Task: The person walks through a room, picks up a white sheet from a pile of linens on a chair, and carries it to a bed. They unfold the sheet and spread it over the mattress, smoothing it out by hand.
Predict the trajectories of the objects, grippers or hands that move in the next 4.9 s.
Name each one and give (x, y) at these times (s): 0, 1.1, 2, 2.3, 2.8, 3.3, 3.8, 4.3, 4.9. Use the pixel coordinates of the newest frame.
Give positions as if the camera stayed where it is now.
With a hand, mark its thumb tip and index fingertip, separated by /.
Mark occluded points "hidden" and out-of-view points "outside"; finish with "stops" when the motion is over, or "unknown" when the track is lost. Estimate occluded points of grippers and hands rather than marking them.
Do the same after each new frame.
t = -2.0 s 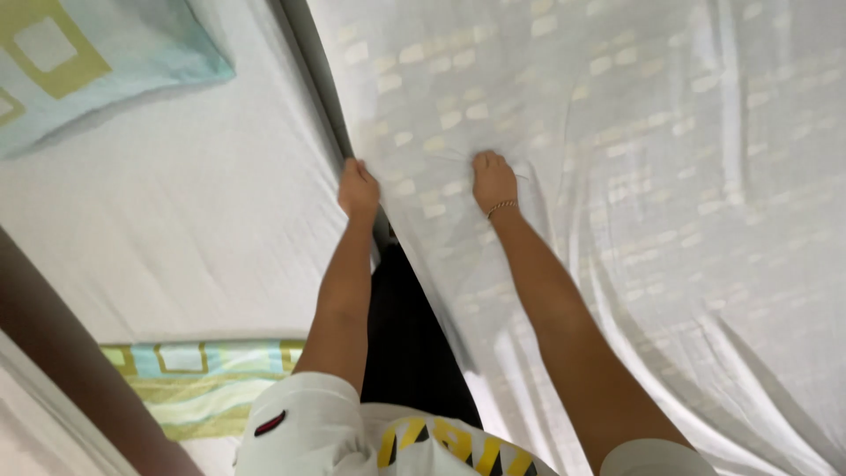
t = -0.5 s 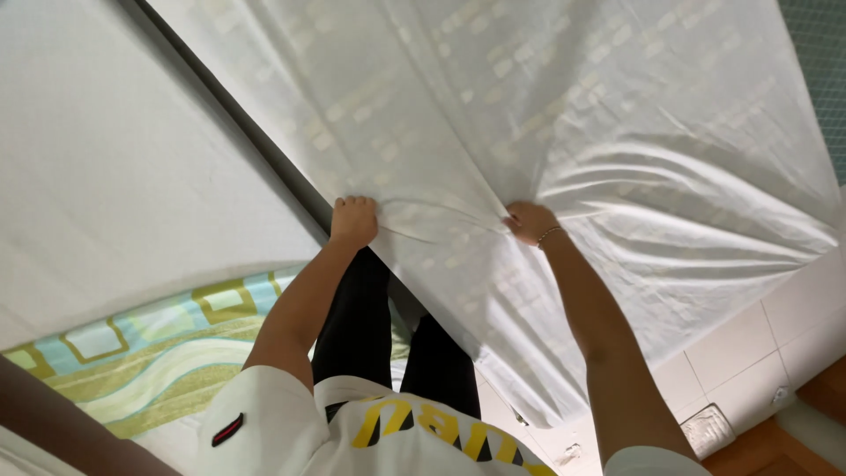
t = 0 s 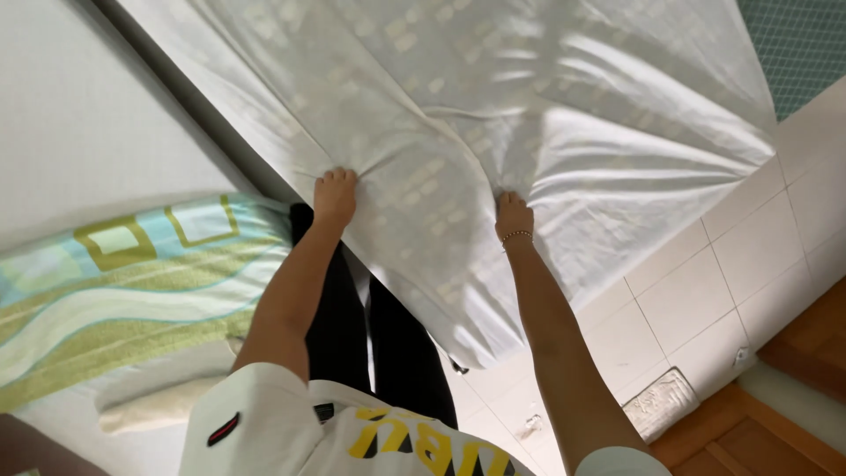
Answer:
white bed sheet: (463, 119) (519, 134) (545, 170) (531, 151) (525, 153) (517, 139) (498, 164) (500, 180) (505, 163)
left hand: (344, 187)/(344, 180) (408, 315)/(401, 318) (505, 361)/(493, 341) (490, 350)/(492, 343) (589, 300)/(568, 283) (598, 286)/(592, 273) (664, 196)/(642, 197) (701, 179)/(680, 178) (704, 211)/(685, 194)
right hand: (501, 209)/(507, 195) (519, 294)/(525, 282) (590, 274)/(588, 251) (612, 260)/(605, 255) (702, 199)/(701, 173) (713, 202)/(713, 193) (758, 107)/(754, 106) (751, 103)/(752, 106) (753, 95)/(742, 89)

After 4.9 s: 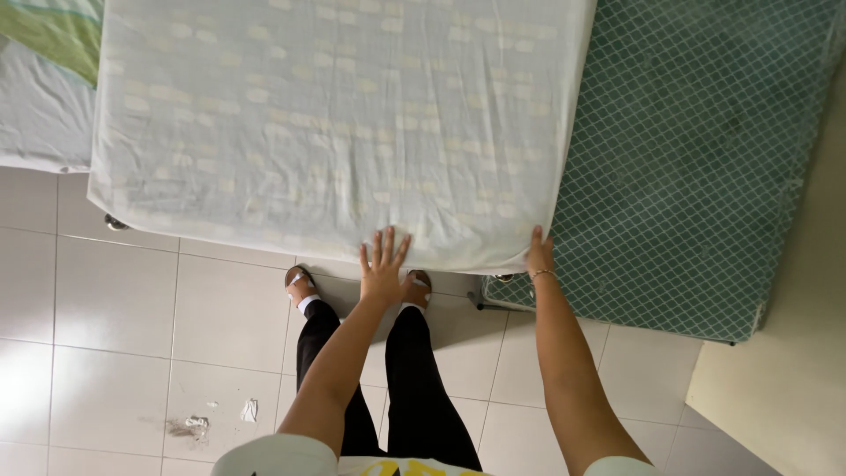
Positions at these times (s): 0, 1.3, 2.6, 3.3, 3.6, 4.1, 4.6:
white bed sheet: (337, 126) outside stops
left hand: (411, 270)/(404, 233) outside outside outside outside outside outside
right hand: (539, 227)/(544, 227) (111, 250)/(136, 203) outside outside outside outside outside

